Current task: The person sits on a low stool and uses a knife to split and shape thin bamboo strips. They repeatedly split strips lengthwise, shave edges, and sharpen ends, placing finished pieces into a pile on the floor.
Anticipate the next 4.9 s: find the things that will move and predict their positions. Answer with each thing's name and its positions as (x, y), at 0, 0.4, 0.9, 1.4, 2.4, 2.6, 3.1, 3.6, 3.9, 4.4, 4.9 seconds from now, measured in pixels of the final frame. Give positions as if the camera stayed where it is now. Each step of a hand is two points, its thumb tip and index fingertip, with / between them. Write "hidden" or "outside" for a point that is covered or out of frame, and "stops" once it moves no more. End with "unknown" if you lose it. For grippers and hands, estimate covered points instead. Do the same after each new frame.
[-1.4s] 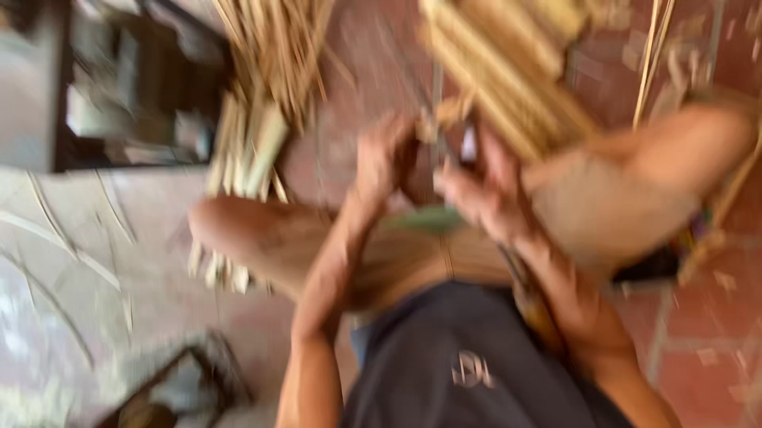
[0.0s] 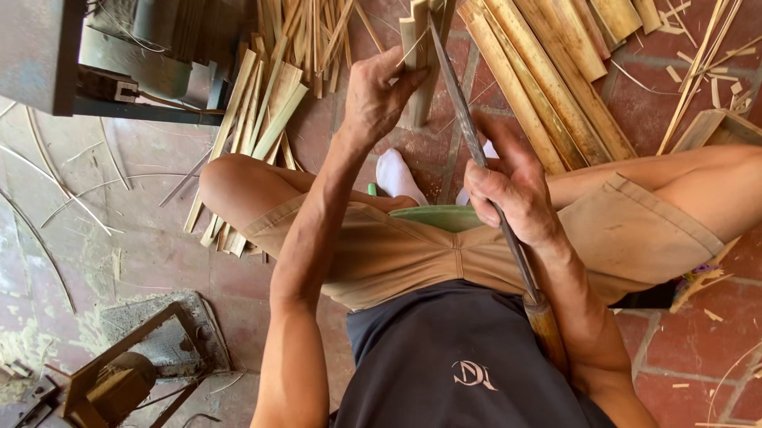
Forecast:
long knife with wooden handle: (498, 204) (491, 207) (514, 182) (548, 169) (589, 145) (560, 172) (541, 234) (500, 243) (487, 243) (493, 245) (498, 223)
bunch of split bamboo strips: (424, 59) (416, 60) (417, 46) (270, 27) hidden hidden hidden hidden hidden hidden hidden
wide bamboo slat: hidden hidden hidden hidden (472, 45) (437, 28) (440, 86) (459, 146) (454, 157) (457, 153) (490, 121)
left hand: (428, 76)/(428, 67) (421, 67)/(418, 68) (411, 70)/(411, 63) (265, 52)/(266, 56) outside outside (441, 102)/(437, 73) (437, 162)/(449, 143) (434, 177)/(454, 161) (430, 183)/(452, 166) (446, 145)/(453, 130)
right hand: (473, 171)/(468, 115) (455, 153)/(482, 93) (511, 185)/(488, 120) (529, 130)/(528, 85) (578, 127)/(581, 95) (551, 141)/(544, 105) (563, 207)/(508, 165) (471, 237)/(483, 142) (447, 249)/(469, 146) (454, 264)/(469, 155) (458, 185)/(485, 124)

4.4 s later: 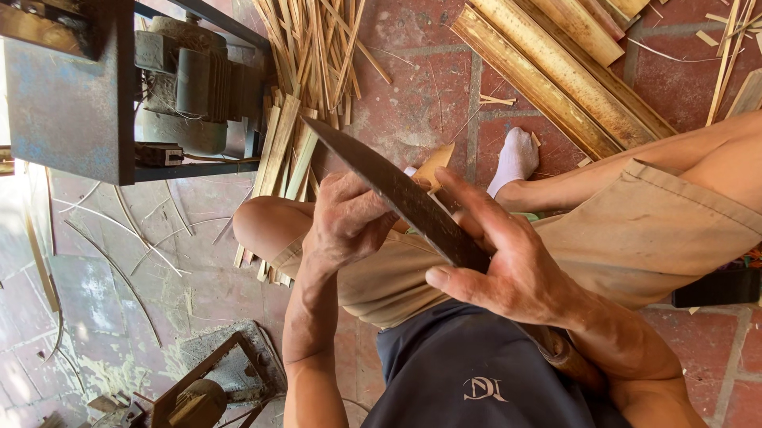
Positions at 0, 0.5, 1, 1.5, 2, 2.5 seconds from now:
long knife with wooden handle: (474, 262) (497, 234) (478, 244) (490, 265) (488, 229) (472, 242)
wide bamboo slat: (430, 171) (460, 136) (443, 162) (451, 160) (443, 146) (439, 155)
left hand: (410, 203)/(423, 186) (422, 163)/(422, 149) (423, 187)/(428, 172) (427, 203)/(441, 188) (431, 178)/(420, 160) (426, 183)/(424, 168)
right hand: (435, 283)/(444, 171) (452, 198)/(472, 135) (453, 260)/(474, 149) (449, 288)/(472, 150) (446, 202)/(469, 130) (436, 254)/(474, 133)

